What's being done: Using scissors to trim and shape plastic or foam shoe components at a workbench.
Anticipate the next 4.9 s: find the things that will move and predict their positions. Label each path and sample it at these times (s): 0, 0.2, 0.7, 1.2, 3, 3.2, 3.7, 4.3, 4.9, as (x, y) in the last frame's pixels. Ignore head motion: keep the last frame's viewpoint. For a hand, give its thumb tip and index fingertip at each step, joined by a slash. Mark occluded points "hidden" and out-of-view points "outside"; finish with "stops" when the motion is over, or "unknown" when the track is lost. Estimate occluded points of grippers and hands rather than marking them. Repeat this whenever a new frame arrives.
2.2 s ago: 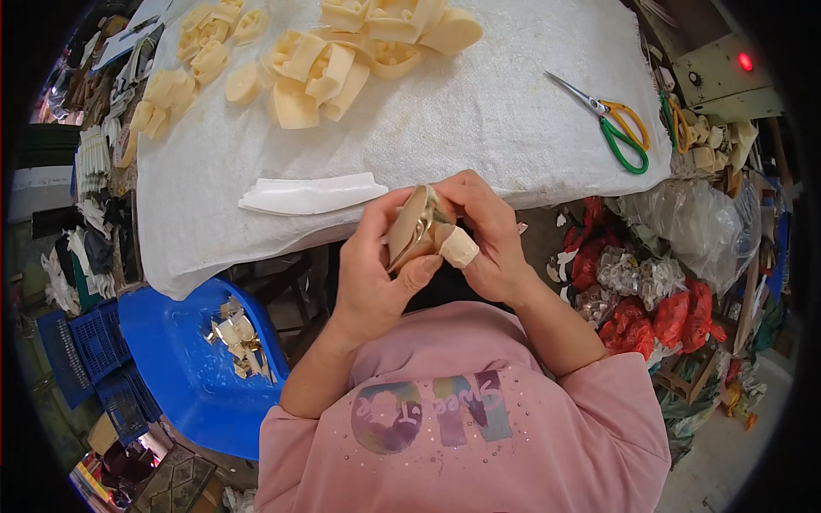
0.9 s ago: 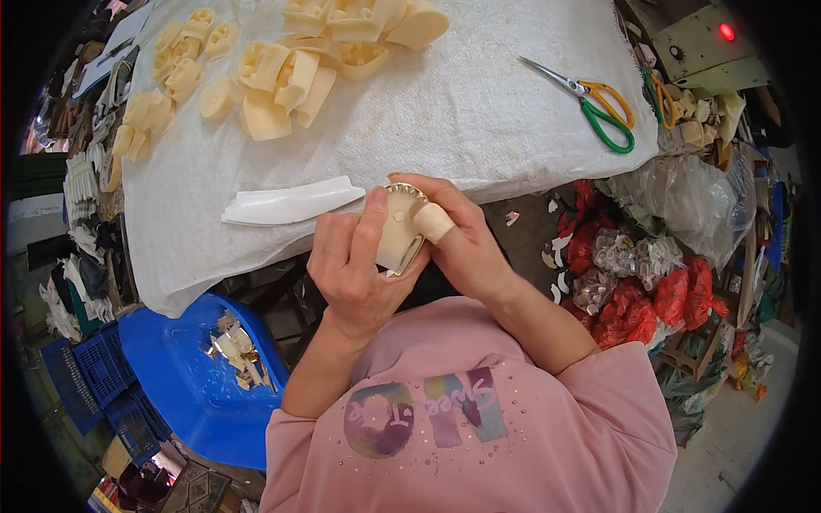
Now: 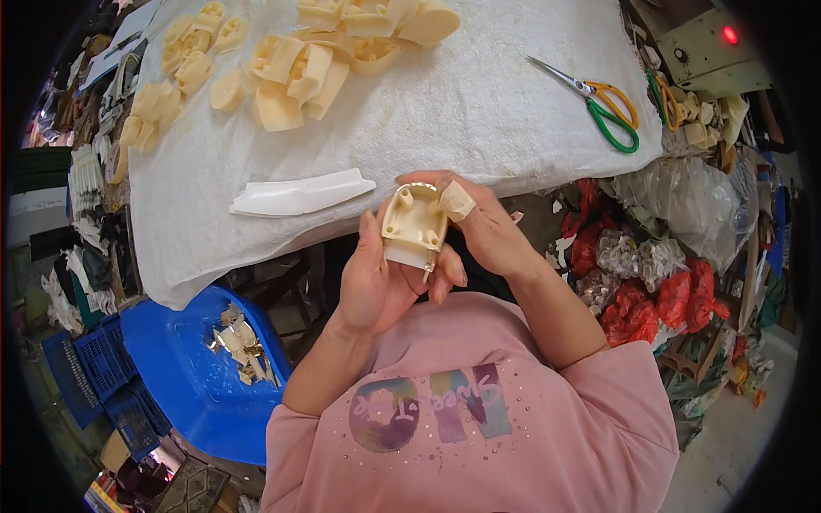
gold-wrapped cream shoe heel: (414, 226) (438, 218) (437, 239) (422, 241) (425, 212) (407, 212) (254, 277) (226, 343) (202, 344)
left hand: (355, 206)/(436, 195) (365, 230)/(404, 190) (416, 257)/(413, 252) (399, 251)/(399, 255) (428, 251)/(411, 223) (413, 249)/(390, 222) (280, 290)/(258, 287) (234, 353)/(216, 347) (329, 214)/(320, 195)
right hand: (437, 192)/(408, 173) (452, 178)/(420, 185) (433, 193)/(401, 213) (454, 254)/(429, 214) (491, 226)/(482, 179) (474, 217)/(467, 178) (396, 201)/(384, 182) (335, 207)/(319, 198) (347, 180)/(330, 168)

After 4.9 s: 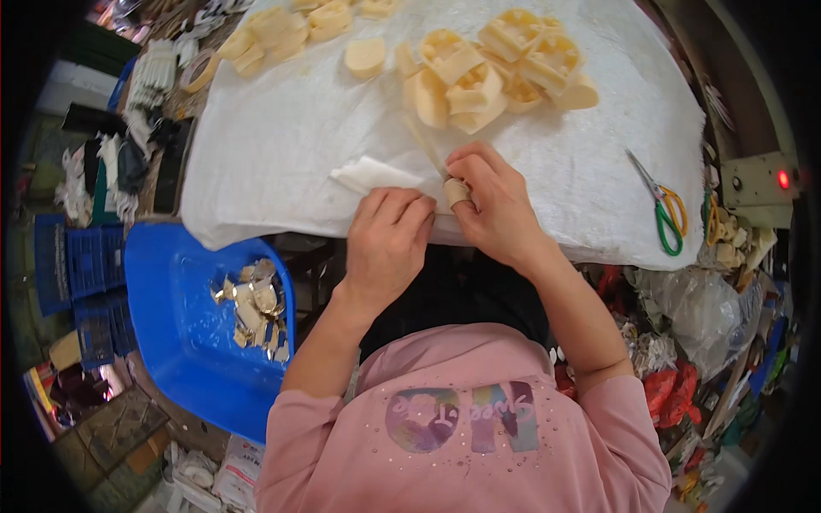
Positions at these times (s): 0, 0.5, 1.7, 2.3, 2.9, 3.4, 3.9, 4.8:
cream plastic shoe heel: hidden hidden hidden (602, 200) (525, 255) (513, 242) (502, 245) (498, 234)
white-backed gold wrapping strip: (400, 180) (399, 187) (460, 193) (457, 205) (459, 218) (460, 223) (463, 228) (475, 235)
left hand: (427, 220)/(431, 200) (386, 175)/(420, 156) (442, 182)/(481, 180) (430, 196)/(466, 180) (455, 218)/(492, 195) (463, 221)/(490, 198) (443, 225)/(457, 207) (461, 241)/(471, 210)
right hand: (461, 197)/(453, 181) (525, 165)/(520, 132) (580, 189)/(562, 160) (601, 218)/(617, 192) (542, 251)/(556, 240) (525, 247)/(538, 224) (521, 268)/(514, 243) (510, 263)/(503, 239)

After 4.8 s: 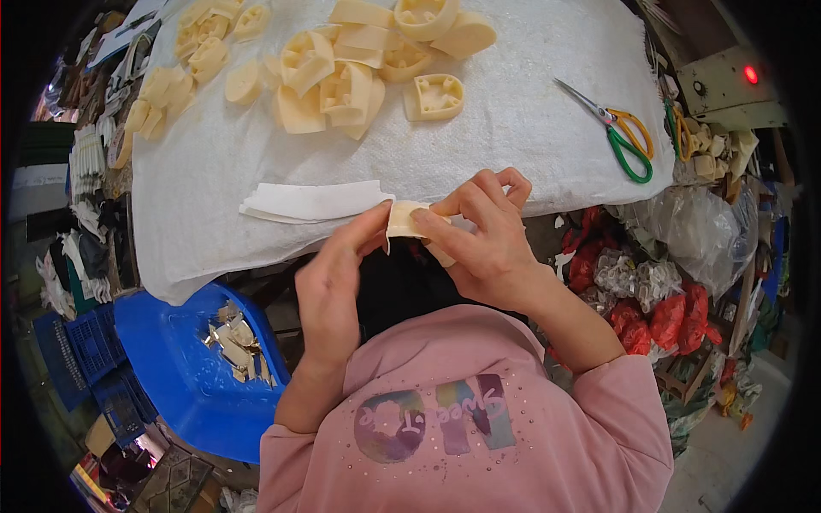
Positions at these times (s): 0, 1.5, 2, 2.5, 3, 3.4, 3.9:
cream plastic shoe heel: (410, 221) (412, 247) (426, 261) (433, 269) (436, 278) (417, 252) (385, 233)
white-backed gold wrapping strip: (390, 227) (398, 247) (412, 251) (415, 255) (419, 267) hidden hidden
left hand: (362, 244)/(376, 203) (392, 263)/(384, 256) (400, 259)/(397, 262) (415, 269)/(411, 249) (425, 262)/(411, 265) (429, 274)/(414, 265) (382, 256)/(379, 262)
right hand: (441, 245)/(414, 226) (449, 264)/(418, 243) (463, 265)/(430, 245) (451, 271)/(432, 251) (471, 279)/(430, 262) (452, 262)/(429, 254) (474, 264)/(476, 219)

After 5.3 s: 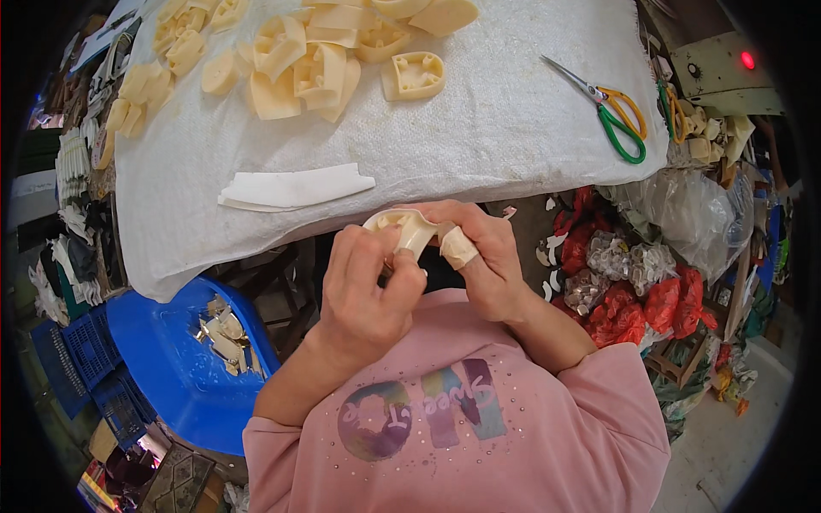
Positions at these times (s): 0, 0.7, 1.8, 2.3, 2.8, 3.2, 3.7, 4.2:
cream plastic shoe heel: (402, 232) (413, 237) (438, 249) (430, 225) (409, 239) (403, 248) (423, 261) (395, 233)
left hand: (402, 264)/(402, 268) (400, 259)/(400, 260) (419, 240)/(402, 228) (427, 279)/(427, 251) (393, 228)/(403, 181) (382, 219)/(399, 183) (370, 227)/(395, 173) (348, 209)/(371, 172)
right hand: (444, 235)/(417, 212) (415, 235)/(390, 192) (429, 223)/(434, 214) (439, 254)/(428, 150) (410, 267)/(416, 176) (402, 281)/(402, 190) (405, 229)/(389, 227) (413, 235)/(391, 179)

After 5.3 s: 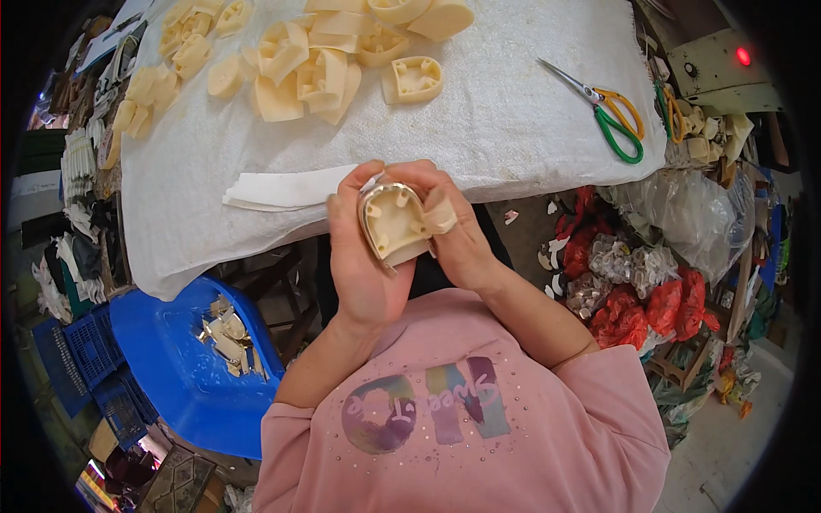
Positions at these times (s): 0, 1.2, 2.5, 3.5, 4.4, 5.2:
cream plastic shoe heel: (395, 223) (419, 242) (406, 206) (399, 207) (394, 200) (420, 210)
white-backed gold wrapping strip: (372, 192) (406, 268) (408, 207) (397, 170) (394, 163) (448, 226)
left hand: (326, 196)/(377, 168) (430, 260)/(420, 204) (409, 220)/(391, 182) (361, 198)/(439, 192) (344, 195)/(423, 183) (410, 236)/(401, 232)
right hand: (423, 200)/(388, 174) (427, 210)/(430, 205) (434, 216)/(417, 177) (444, 188)/(413, 151) (436, 183)/(401, 163) (449, 179)/(422, 170)

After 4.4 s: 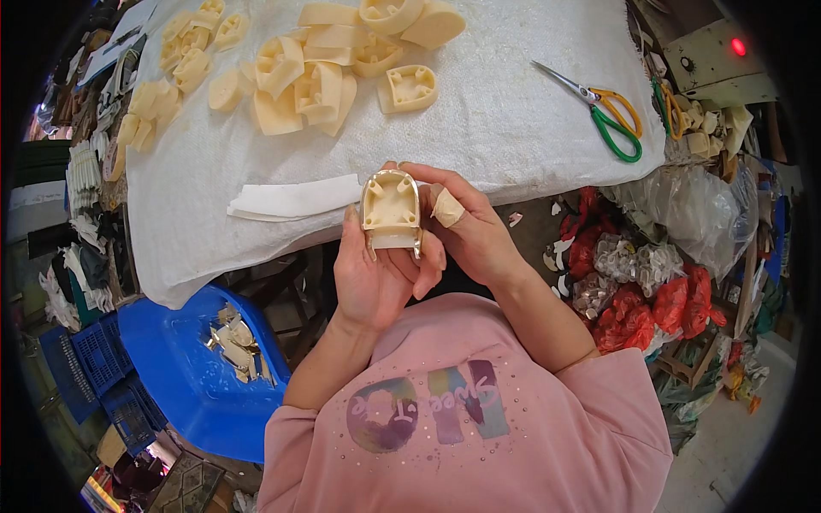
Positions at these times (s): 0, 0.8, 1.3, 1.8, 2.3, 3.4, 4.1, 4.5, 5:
cream plastic shoe heel: (391, 209) (416, 218) (408, 225) (416, 233) (426, 220) (440, 175) (434, 172) stops
white-backed gold wrapping strip: (390, 173) (444, 234) (433, 237) (440, 247) (453, 225) (456, 162) (448, 157) stops
green and yellow handled scissors: (591, 100) (591, 100) (591, 100) (591, 100) (591, 100) (596, 127) (603, 173) (576, 138) (598, 141)
left hand: (342, 206)/(419, 191) (408, 244)/(397, 242) (388, 241)/(383, 243) (392, 245)/(394, 252) (408, 248)/(414, 242) (433, 200)/(440, 191) (427, 199)/(430, 186) stops
right hand: (431, 191)/(397, 172) (444, 186)/(418, 179) (442, 229)/(416, 186) (446, 249)/(431, 225) (462, 199)/(426, 183) (600, 146)/(612, 106) (563, 202)/(557, 142) (524, 155)/(541, 96) (537, 158)/(555, 100)

